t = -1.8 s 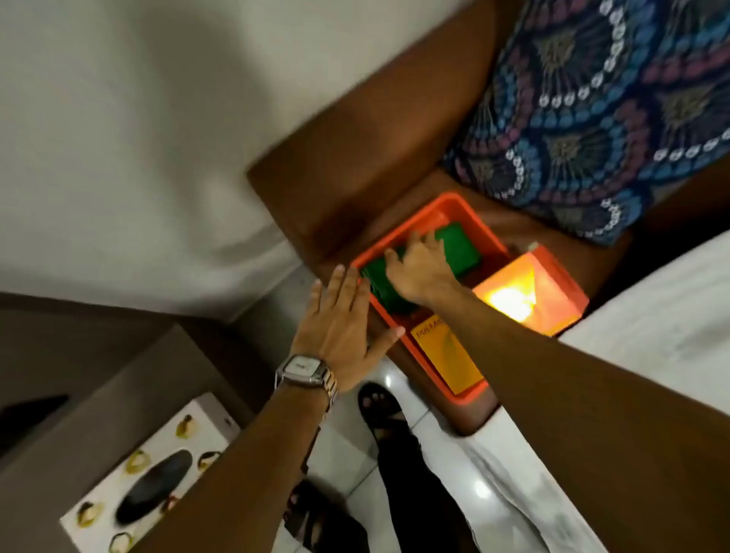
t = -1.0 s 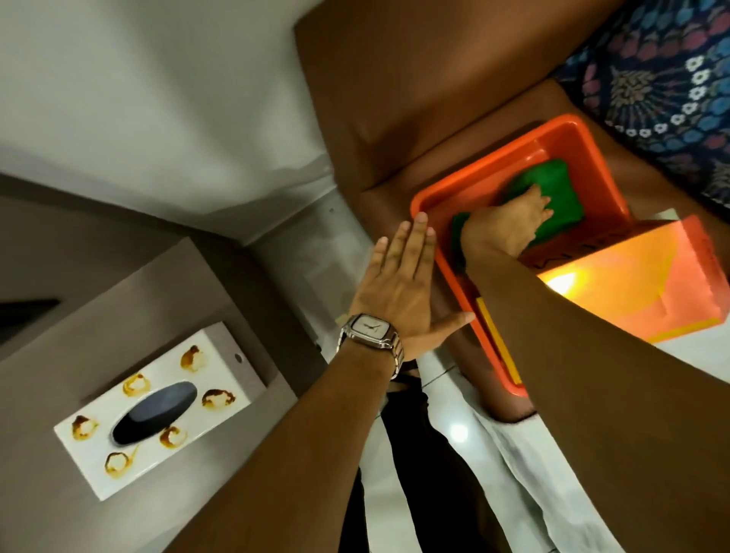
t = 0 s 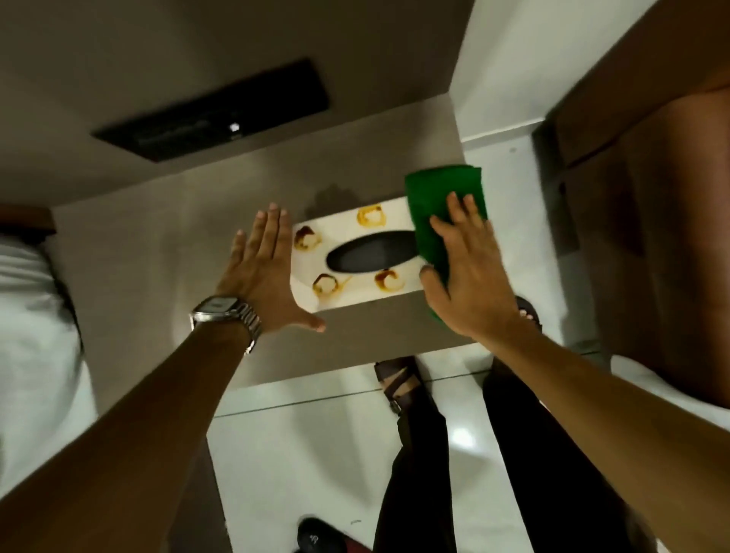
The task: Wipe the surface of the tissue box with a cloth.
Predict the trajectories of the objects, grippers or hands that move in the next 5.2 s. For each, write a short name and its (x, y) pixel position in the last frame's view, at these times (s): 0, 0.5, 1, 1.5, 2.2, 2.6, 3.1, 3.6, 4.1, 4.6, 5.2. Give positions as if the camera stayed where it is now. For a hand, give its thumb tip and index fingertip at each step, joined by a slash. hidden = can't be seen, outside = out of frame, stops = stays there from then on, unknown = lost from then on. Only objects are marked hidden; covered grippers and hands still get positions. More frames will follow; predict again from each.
green cloth: (447, 234) (442, 234) (364, 244) (435, 226) (451, 225) (450, 219) (438, 208) (388, 219) (356, 246) (320, 246) (383, 230)
left hand: (329, 328)/(283, 212) (322, 314)/(285, 212) (328, 315)/(289, 217) (322, 317)/(283, 219) (325, 316)/(281, 216) (326, 313)/(281, 215) (327, 314)/(283, 216) (329, 312)/(280, 213) (377, 212)/(307, 175) (357, 206)/(307, 185) (421, 246)/(392, 205)
right hand: (426, 263)/(435, 221) (405, 211)/(435, 171) (318, 255)/(332, 208) (380, 208)/(402, 168) (414, 219)/(436, 174) (412, 210)/(439, 166) (384, 199)/(414, 156) (331, 205)/(356, 161) (410, 170)/(420, 131) (421, 165)/(431, 133) (430, 162)/(437, 133)

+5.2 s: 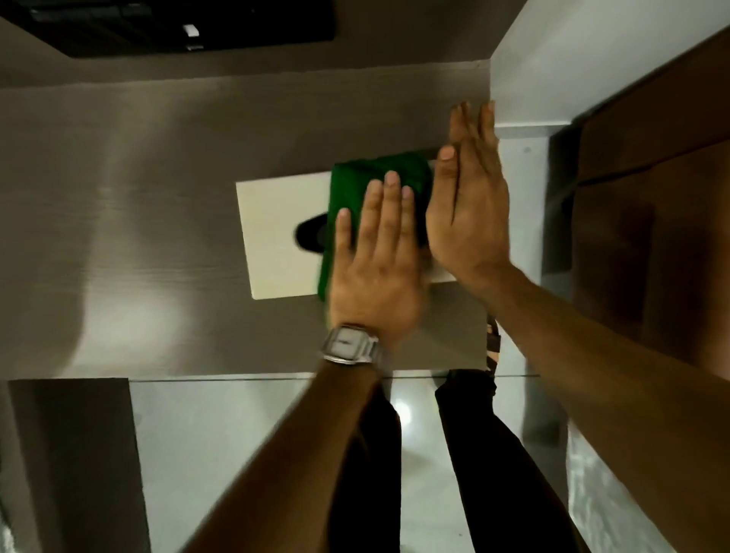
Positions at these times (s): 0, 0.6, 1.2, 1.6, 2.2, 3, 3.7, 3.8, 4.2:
green cloth: (374, 225) (261, 236) (322, 229) (304, 220) (272, 236) (359, 218) (416, 232) (406, 221) (427, 216)
left hand: (416, 252)/(392, 195) (288, 232)/(247, 185) (384, 208)/(339, 156) (366, 188)/(312, 141) (333, 247)/(279, 193) (450, 206)/(396, 149) (313, 301)/(269, 158) (315, 300)/(274, 160) (309, 298)/(275, 158)
right hand: (452, 150)/(467, 113) (450, 153)/(467, 116) (440, 154)/(459, 117) (440, 153)/(461, 116) (433, 151)/(459, 114) (435, 156)/(463, 115) (356, 190)/(396, 133) (347, 153)/(400, 106) (368, 147)/(416, 106)

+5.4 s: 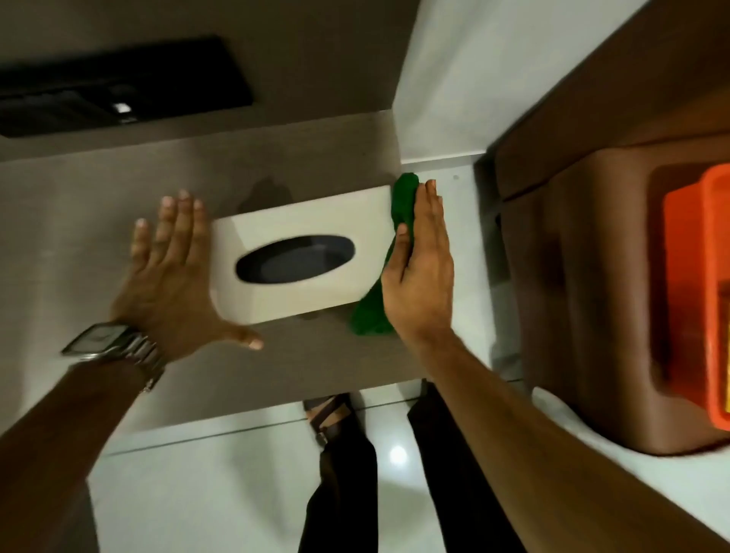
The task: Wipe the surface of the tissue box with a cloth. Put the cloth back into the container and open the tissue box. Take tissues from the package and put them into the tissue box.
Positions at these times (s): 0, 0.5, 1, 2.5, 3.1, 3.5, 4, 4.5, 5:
green cloth: (390, 260) outside outside hidden hidden hidden hidden outside outside
white tissue box lid: (295, 259) (295, 259) (295, 259) (286, 259) (266, 239) (278, 363) (281, 358) (643, 406) (643, 406)
left hand: (269, 345)/(202, 205) (661, 314)/(622, 186) outside/(718, 201) (245, 264)/(220, 280) (224, 238)/(193, 259) (237, 355)/(196, 354) (251, 332)/(198, 333) (693, 288)/(627, 234) outside
right hand: (402, 226)/(428, 187) outside outside (343, 241)/(394, 234) (344, 211)/(396, 198) (353, 337)/(399, 316) (344, 318)/(396, 299) outside outside

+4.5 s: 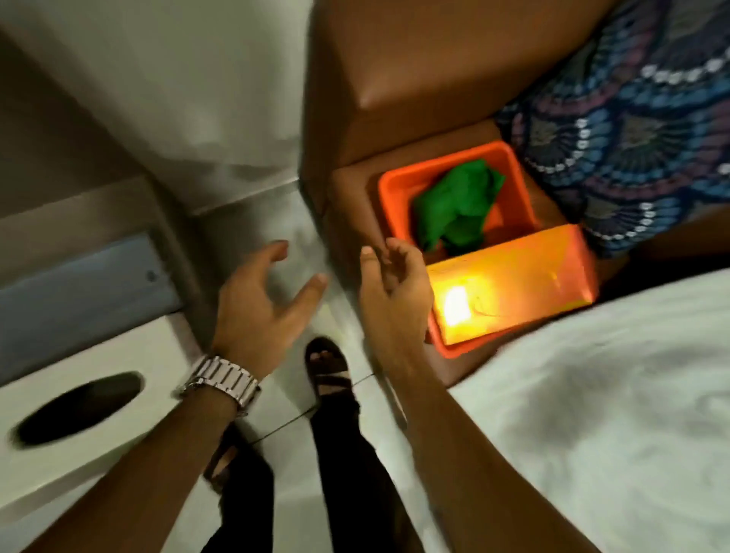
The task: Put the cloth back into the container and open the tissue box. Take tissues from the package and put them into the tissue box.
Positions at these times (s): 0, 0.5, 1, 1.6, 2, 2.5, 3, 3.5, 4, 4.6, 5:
orange tissue package: (510, 283) (502, 286) (525, 281) (524, 279) (528, 280) (526, 277) (503, 287) (498, 290) (461, 309) (461, 309) hidden
stack of white tissues: hidden hidden hidden (639, 279) (639, 279) (593, 257) outside outside (525, 211) outside outside
left hand: (338, 274)/(306, 243) (579, 249)/(556, 234) (669, 179)/(620, 230) (573, 283)/(614, 229) (573, 284)/(611, 215) (580, 280)/(620, 214) (572, 262)/(611, 224) (584, 204)/(594, 183) (287, 123)/(359, 186) outside outside
right hand: (381, 252)/(397, 242) (570, 285)/(591, 303) (650, 287)/(606, 291) (638, 303)/(653, 271) (626, 305)/(608, 291) (576, 273)/(563, 257) (703, 221)/(709, 226) outside (517, 224)/(494, 220) outside (89, 282)/(108, 261)

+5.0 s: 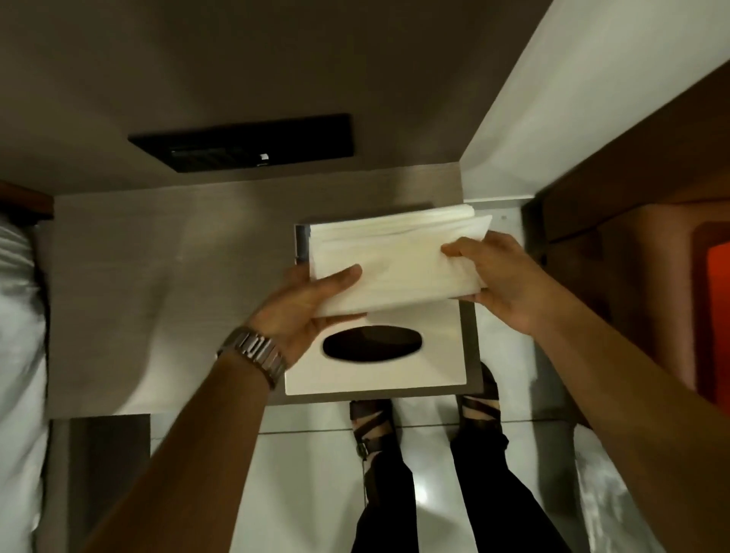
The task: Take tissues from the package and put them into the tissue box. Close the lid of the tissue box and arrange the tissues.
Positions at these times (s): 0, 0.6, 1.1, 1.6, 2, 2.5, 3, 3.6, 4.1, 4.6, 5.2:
white tissue box lid: (372, 343) (372, 343) (372, 343) (374, 342) (373, 272) (377, 251) (374, 253) (375, 242) (376, 236) (376, 245) (377, 274)
stack of white tissues: (394, 262) (377, 248) (369, 247) stops
left hand: (352, 267)/(353, 256) (345, 253)/(311, 260) (281, 264)/(273, 287) (300, 325)/(308, 330) (275, 262)/(294, 265) (296, 217)/(304, 253) (284, 248)/(305, 257) (285, 235)/(301, 248) (283, 226)/(297, 236) (288, 240)/(294, 252) (379, 327)/(325, 239)
right hand: (439, 247)/(445, 233) (418, 241)/(444, 225) (451, 257)/(465, 254) (454, 323)/(460, 316) (484, 226)/(461, 231) (463, 216)/(449, 226) (463, 225)/(445, 237) (463, 213)/(448, 231) (463, 202)/(449, 227) (457, 215)/(451, 248) (380, 280)/(381, 263)

